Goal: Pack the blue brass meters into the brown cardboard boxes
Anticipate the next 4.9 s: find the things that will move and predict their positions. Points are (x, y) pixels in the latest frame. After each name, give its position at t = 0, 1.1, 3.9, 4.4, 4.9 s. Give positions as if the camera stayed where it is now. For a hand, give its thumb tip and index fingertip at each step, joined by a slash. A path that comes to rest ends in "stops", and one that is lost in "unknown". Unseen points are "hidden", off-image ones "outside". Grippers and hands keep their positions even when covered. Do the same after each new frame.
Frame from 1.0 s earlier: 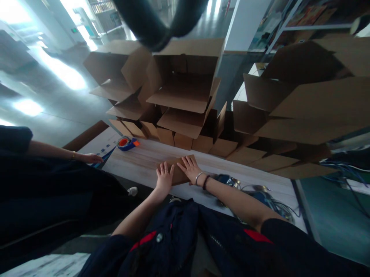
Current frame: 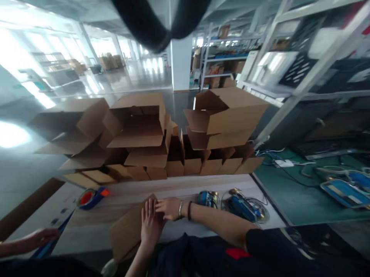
brown cardboard box: (133, 229) (117, 225) hidden hidden hidden
brown cardboard box: (227, 110) (202, 191) (172, 225) stops
blue brass meter with cable: (245, 206) (245, 206) hidden hidden (249, 188)
left hand: (160, 219)/(154, 205) (161, 219)/(155, 200) (238, 254)/(235, 207) (260, 276)/(253, 222) (184, 196)/(201, 193)
right hand: (164, 218)/(155, 207) (187, 221)/(190, 226) unknown

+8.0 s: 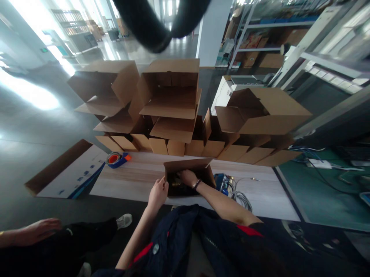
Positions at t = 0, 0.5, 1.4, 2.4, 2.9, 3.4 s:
brown cardboard box: (188, 177) (187, 175) (188, 183) (145, 188) (148, 173) (148, 173)
brown cardboard box: (261, 112) (261, 112) (261, 112) (261, 112) (293, 98) (305, 176)
blue brass meter with cable: (176, 182) (187, 181) hidden hidden hidden hidden
blue brass meter with cable: (224, 185) (224, 185) (224, 185) (224, 185) (227, 182) (232, 194)
left hand: (164, 183)/(166, 177) (174, 174)/(174, 170) (179, 195)/(183, 179) (162, 183)/(164, 174) (215, 183)/(211, 177) (226, 197)/(221, 187)
right hand: (180, 176)/(179, 179) (196, 176)/(198, 166) (201, 198)/(186, 177) (209, 152)/(199, 143) (300, 136)/(300, 139) (295, 185)/(290, 191)

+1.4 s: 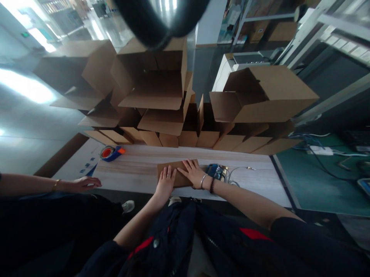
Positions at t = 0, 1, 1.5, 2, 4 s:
brown cardboard box: (177, 174) (133, 182) (135, 166) (135, 166) hidden
brown cardboard box: (263, 95) (263, 95) (296, 75) (297, 166) (197, 160)
blue brass meter with cable: (216, 172) (216, 172) (218, 171) (223, 182) (264, 181)
left hand: (170, 185)/(175, 169) (154, 174)/(156, 164) (207, 172)/(204, 166) (217, 185)/(214, 174) (208, 186)/(206, 159)
right hand: (192, 186)/(178, 167) (198, 142)/(188, 133) (298, 123)/(297, 126) (285, 175)/(279, 180) unknown

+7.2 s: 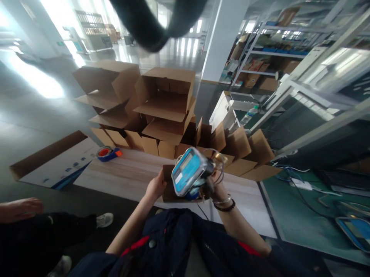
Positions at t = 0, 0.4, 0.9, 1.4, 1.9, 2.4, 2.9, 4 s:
brown cardboard box: (172, 187) (186, 180) (185, 180) (188, 180) (183, 186) (180, 186) (183, 186) (181, 183)
blue brass meter with cable: (191, 173) (184, 187) (180, 187) (185, 187) hidden hidden hidden hidden
left hand: (164, 182)/(163, 170) (162, 182)/(163, 170) (164, 180)/(162, 171) (174, 178)/(179, 173) (162, 180)/(164, 178) (174, 207)/(178, 180) (177, 203)/(179, 182) (161, 199)/(165, 193)
right hand: (198, 176)/(197, 165) (185, 188)/(177, 185) (189, 179)/(184, 175) (209, 174)/(210, 169) (199, 182)/(197, 181) (194, 204)/(181, 176) (186, 205)/(181, 182) (193, 192)/(194, 180)

